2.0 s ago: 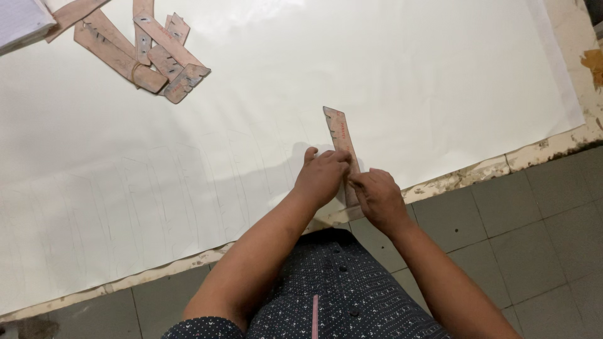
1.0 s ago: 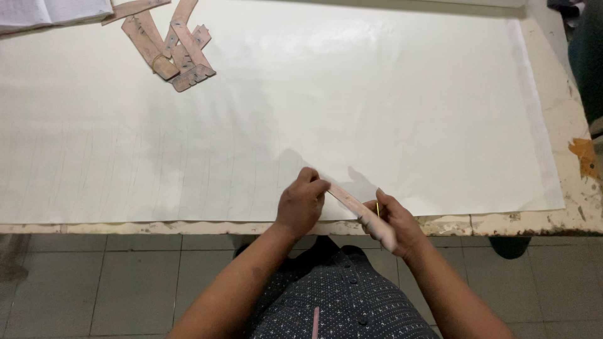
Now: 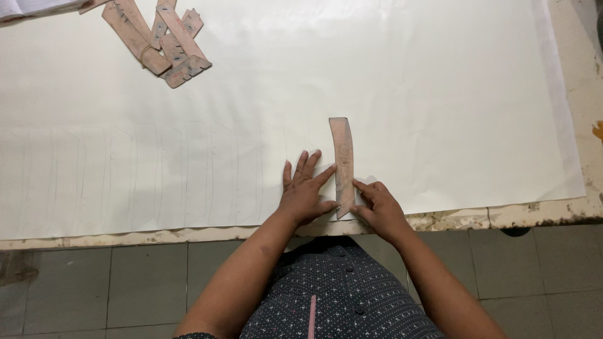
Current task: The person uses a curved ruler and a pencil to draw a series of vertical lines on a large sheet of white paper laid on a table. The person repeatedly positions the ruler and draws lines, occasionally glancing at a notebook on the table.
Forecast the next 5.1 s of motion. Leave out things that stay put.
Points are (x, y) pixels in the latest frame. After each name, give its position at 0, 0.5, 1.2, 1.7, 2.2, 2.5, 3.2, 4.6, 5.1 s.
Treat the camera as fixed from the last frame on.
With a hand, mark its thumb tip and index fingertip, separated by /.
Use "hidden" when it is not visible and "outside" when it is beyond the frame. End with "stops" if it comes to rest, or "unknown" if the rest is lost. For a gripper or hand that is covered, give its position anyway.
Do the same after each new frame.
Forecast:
small yellow pencil: hidden hidden hidden hidden hidden hidden hidden (332, 115) (350, 114)
right hand: (353, 209)/(354, 180) (353, 210)/(353, 180) (352, 209)/(354, 180) (352, 209)/(354, 181) (352, 209)/(354, 181) (353, 210)/(354, 181) (352, 207)/(355, 184) (331, 116)/(331, 114) (349, 111)/(351, 111)

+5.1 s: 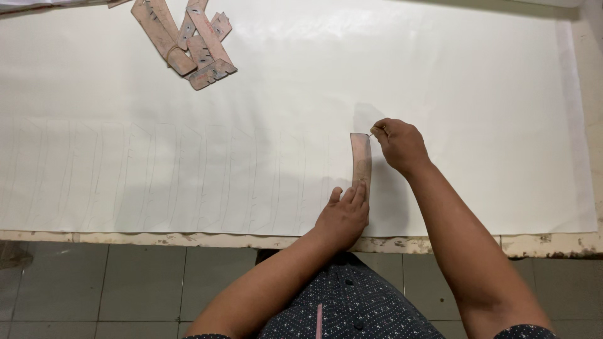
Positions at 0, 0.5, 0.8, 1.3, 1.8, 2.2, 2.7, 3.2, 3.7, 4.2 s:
curved brown ruler template: (362, 178) (361, 180) (363, 182) (364, 183) (363, 183) (364, 183) (363, 183) (363, 183) (363, 184) (389, 189)
small yellow pencil: (374, 133) (375, 222) (377, 232) (359, 241) (363, 224) (365, 217) (362, 210) (363, 197) (381, 198) hidden
left hand: (363, 219)/(362, 198) (354, 216)/(359, 204) (353, 209)/(360, 200) (352, 203)/(358, 199) (349, 195)/(358, 199) (350, 194)/(358, 202) (350, 195)/(356, 203) (351, 194)/(358, 202) (348, 191)/(358, 195) (371, 211)/(369, 205)
right hand: (374, 129)/(375, 130) (379, 225)/(378, 222) (376, 234)/(375, 231) (362, 245)/(360, 240) (363, 227)/(363, 224) (366, 220)/(368, 216) (362, 215)/(364, 211) (362, 204)/(365, 200) (372, 196)/(371, 196) (395, 221)/(379, 222)

